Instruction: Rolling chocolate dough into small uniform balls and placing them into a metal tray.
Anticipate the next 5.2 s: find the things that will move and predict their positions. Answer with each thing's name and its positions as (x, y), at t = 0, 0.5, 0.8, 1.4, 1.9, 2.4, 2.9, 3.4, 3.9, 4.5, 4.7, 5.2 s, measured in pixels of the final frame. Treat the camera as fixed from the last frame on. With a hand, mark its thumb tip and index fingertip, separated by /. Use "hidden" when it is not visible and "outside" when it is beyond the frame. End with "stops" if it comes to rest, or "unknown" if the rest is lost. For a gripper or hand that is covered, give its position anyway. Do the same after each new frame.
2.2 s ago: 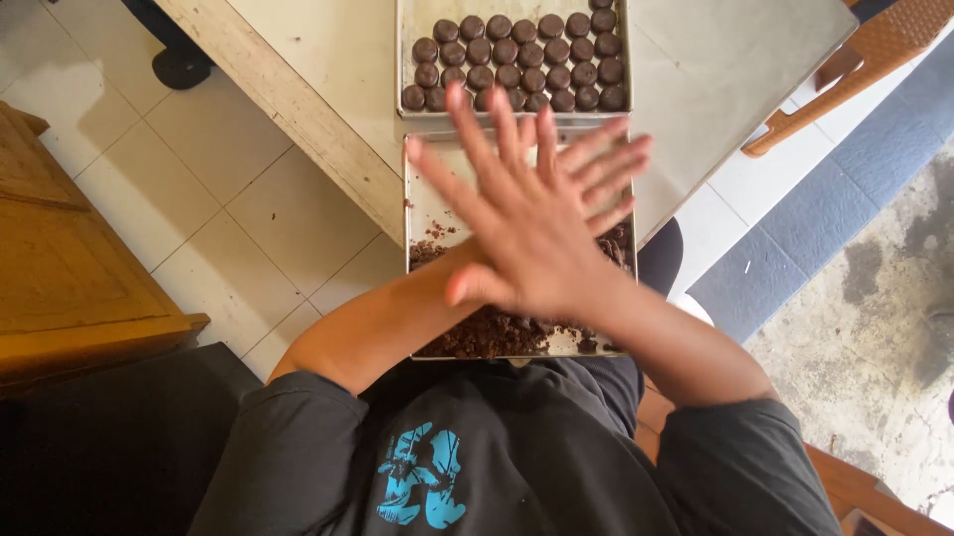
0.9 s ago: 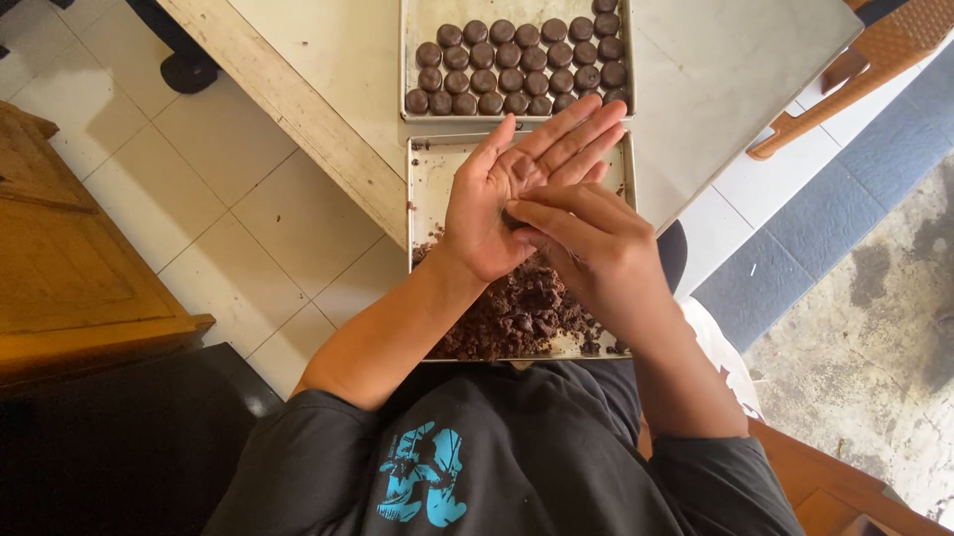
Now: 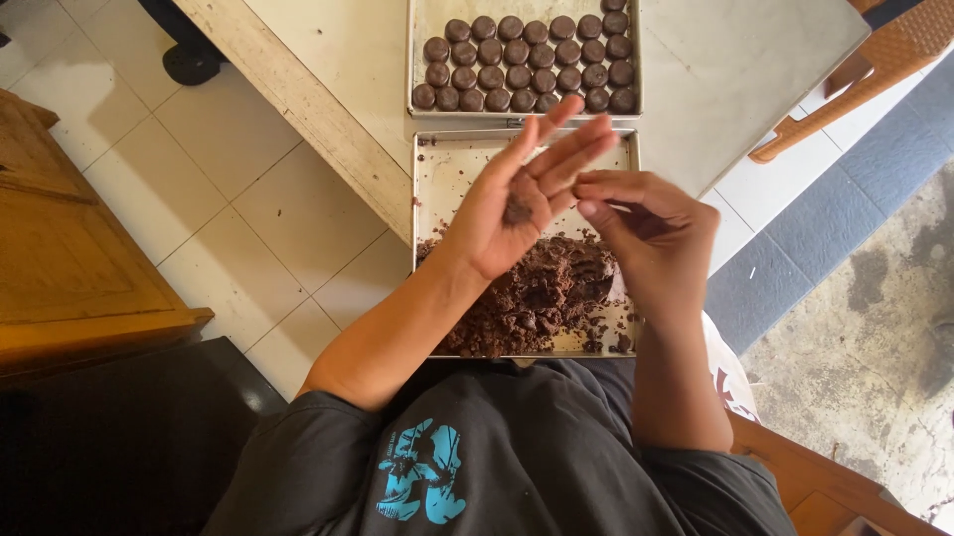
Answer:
small chocolate dough ball: (517, 210) (516, 236) (551, 220) (532, 230) (516, 238) (520, 233) hidden hidden hidden hidden (544, 196) (540, 195)
left hand: (533, 123)/(581, 103) (518, 133)/(602, 111) (526, 133)/(607, 114) (531, 130)/(596, 95) (524, 131)/(595, 106) (536, 136)/(604, 113) (553, 138)/(638, 148) (543, 136)/(600, 111) (528, 123)/(610, 111) (536, 126)/(616, 122) (539, 137)/(618, 130) (516, 123)/(605, 111)
right hand: (573, 207)/(580, 194) (534, 238)/(520, 227) (549, 229)/(551, 207) (530, 253)/(511, 245) (527, 250)/(518, 230) (527, 240)/(524, 228) (544, 245)/(525, 232) (537, 239)/(527, 233) (519, 272)/(512, 227) (521, 265)/(510, 225) (560, 230)/(544, 191) (529, 259)/(513, 215)

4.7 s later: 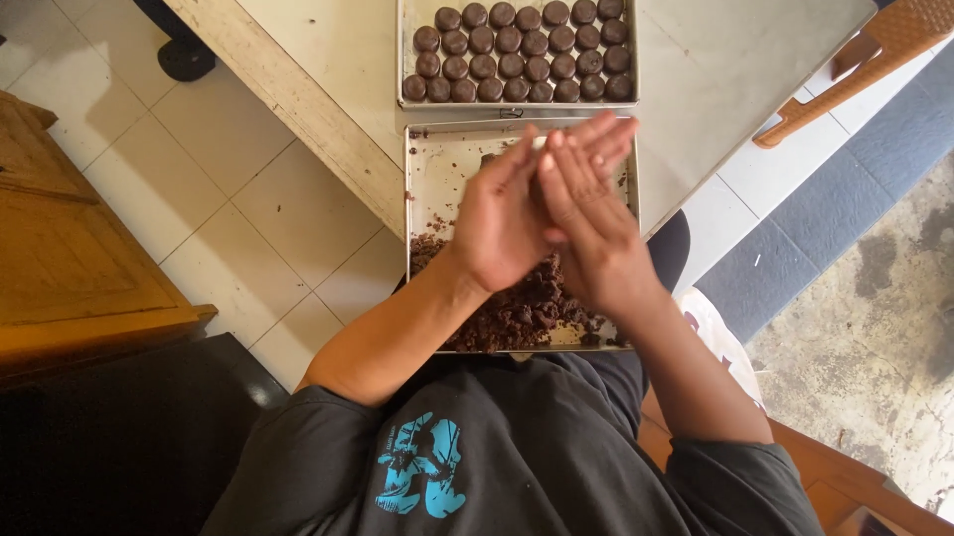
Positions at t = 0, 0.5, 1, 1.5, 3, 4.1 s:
left hand: (530, 128)/(612, 119) (507, 114)/(599, 99) (529, 130)/(621, 131) (504, 117)/(590, 102) (489, 112)/(571, 86) (536, 142)/(615, 145)
right hand: (555, 223)/(536, 185) (524, 254)/(506, 209) (513, 283)/(497, 225) (538, 254)/(532, 202) (539, 238)/(503, 211) (520, 265)/(502, 235)

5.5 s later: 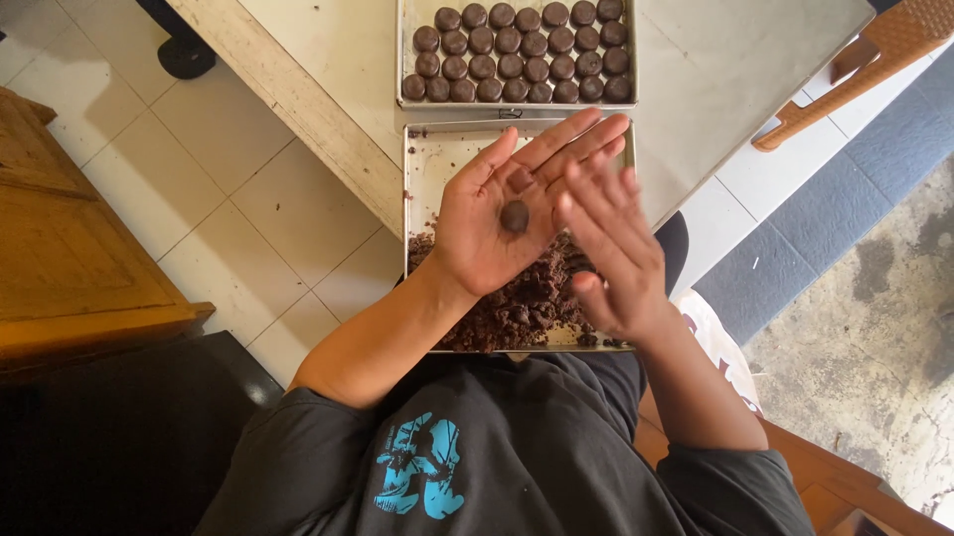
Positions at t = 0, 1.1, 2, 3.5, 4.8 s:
left hand: (517, 127)/(597, 114) (509, 128)/(598, 107) (494, 120)/(590, 98) (486, 118)/(600, 97) (486, 125)/(585, 88)
right hand: (573, 291)/(548, 210) (543, 298)/(516, 210) (525, 305)/(513, 217) (538, 232)/(542, 204) (519, 237)/(523, 195)

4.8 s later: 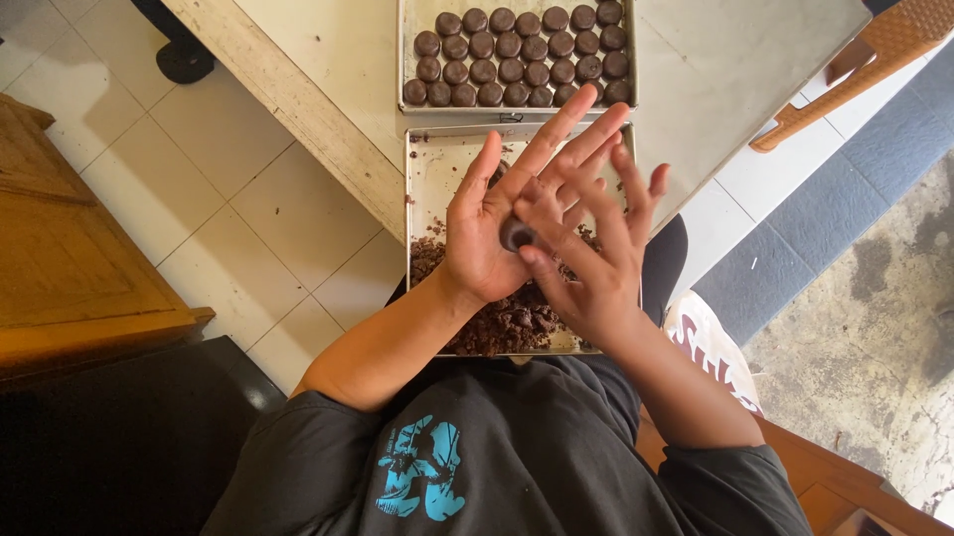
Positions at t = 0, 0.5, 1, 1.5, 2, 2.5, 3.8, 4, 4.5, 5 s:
small chocolate dough ball: (516, 234) (542, 137) (563, 61) outside outside hidden hidden hidden hidden hidden
rough chocolate dough lump: (499, 173) (499, 173) (499, 173) (499, 173) (507, 193) (571, 205) (526, 243) hidden hidden hidden
left hand: (489, 130)/(587, 93) (456, 183)/(472, 157) (439, 176)/(455, 166) (428, 166)/(438, 153) (511, 198)/(508, 166) (538, 212)/(541, 187) (516, 145)/(623, 121) (526, 159)/(624, 135) (541, 170)/(608, 149) (550, 171)/(639, 182)

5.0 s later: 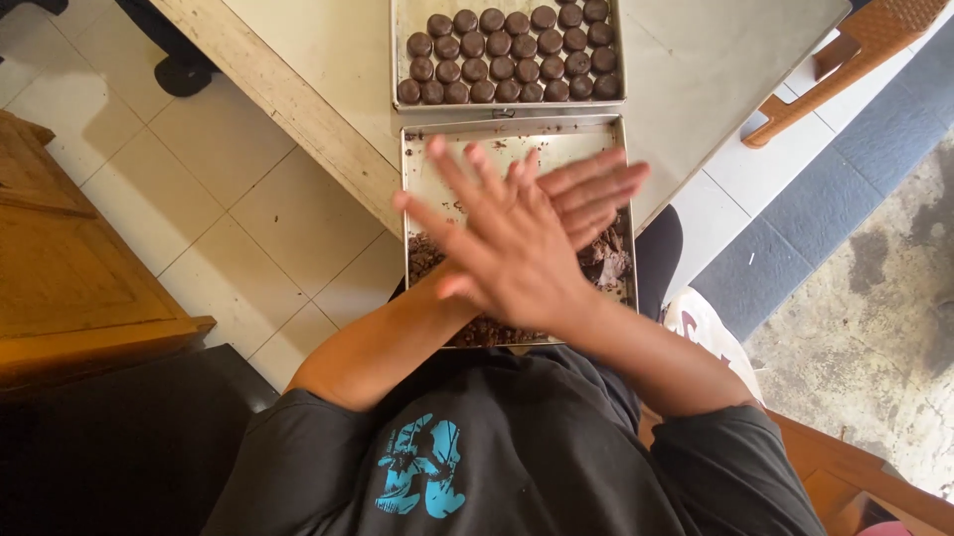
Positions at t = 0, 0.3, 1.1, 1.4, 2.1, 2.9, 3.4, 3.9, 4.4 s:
rough chocolate dough lump: hidden hidden (508, 218) (518, 211) (514, 219) (550, 192) (548, 186) (547, 186) (557, 193)
left hand: (540, 157)/(628, 164) (527, 152)/(606, 144) (505, 130)/(573, 110) (503, 147)/(543, 99) (503, 140)/(557, 107) (556, 193)/(564, 160) (546, 180)/(551, 154) (540, 171)/(548, 155) (553, 189)/(549, 126)
right hand: (439, 288)/(409, 183) (481, 241)/(449, 166) (514, 219)/(504, 206) (512, 249)/(507, 193) (510, 229)/(502, 200) (547, 205)/(558, 163) (578, 182)/(573, 172) (544, 202)/(550, 172) (551, 200)/(550, 160)

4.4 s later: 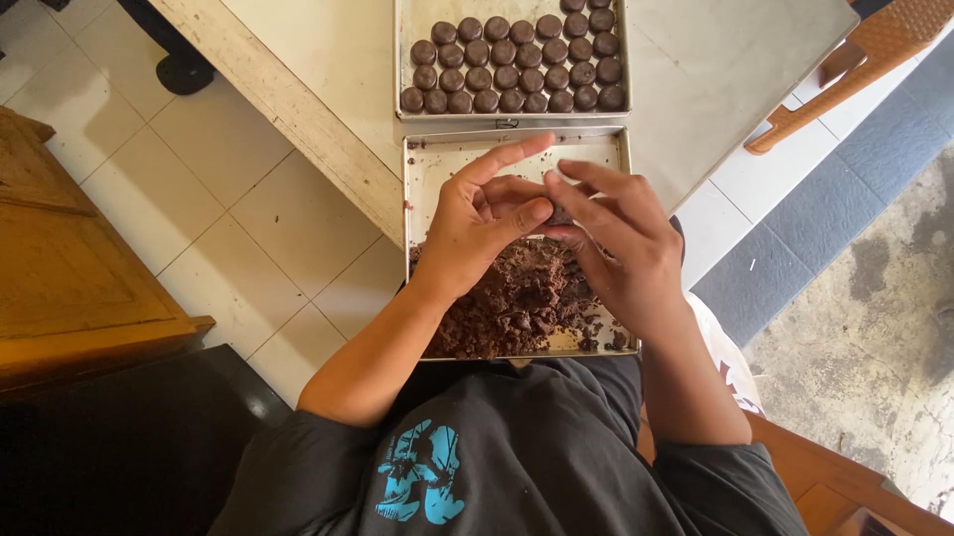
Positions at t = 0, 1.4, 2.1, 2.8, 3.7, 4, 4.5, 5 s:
rough chocolate dough lump: (556, 210) hidden hidden (537, 211) hidden hidden (489, 218) (503, 229)
left hand: (552, 207)/(549, 142) (474, 117)/(560, 92) (500, 142)/(573, 118) (506, 149)/(582, 126) (489, 147)/(567, 127) (490, 150)/(570, 125) (487, 147)/(561, 122) (488, 152)/(567, 133)
right hand: (550, 217)/(550, 179) (494, 273)/(475, 232) (522, 257)/(515, 200) (539, 255)/(534, 188) (489, 314)/(475, 223) (510, 286)/(499, 197) (489, 299)/(477, 248) (520, 266)/(508, 214)

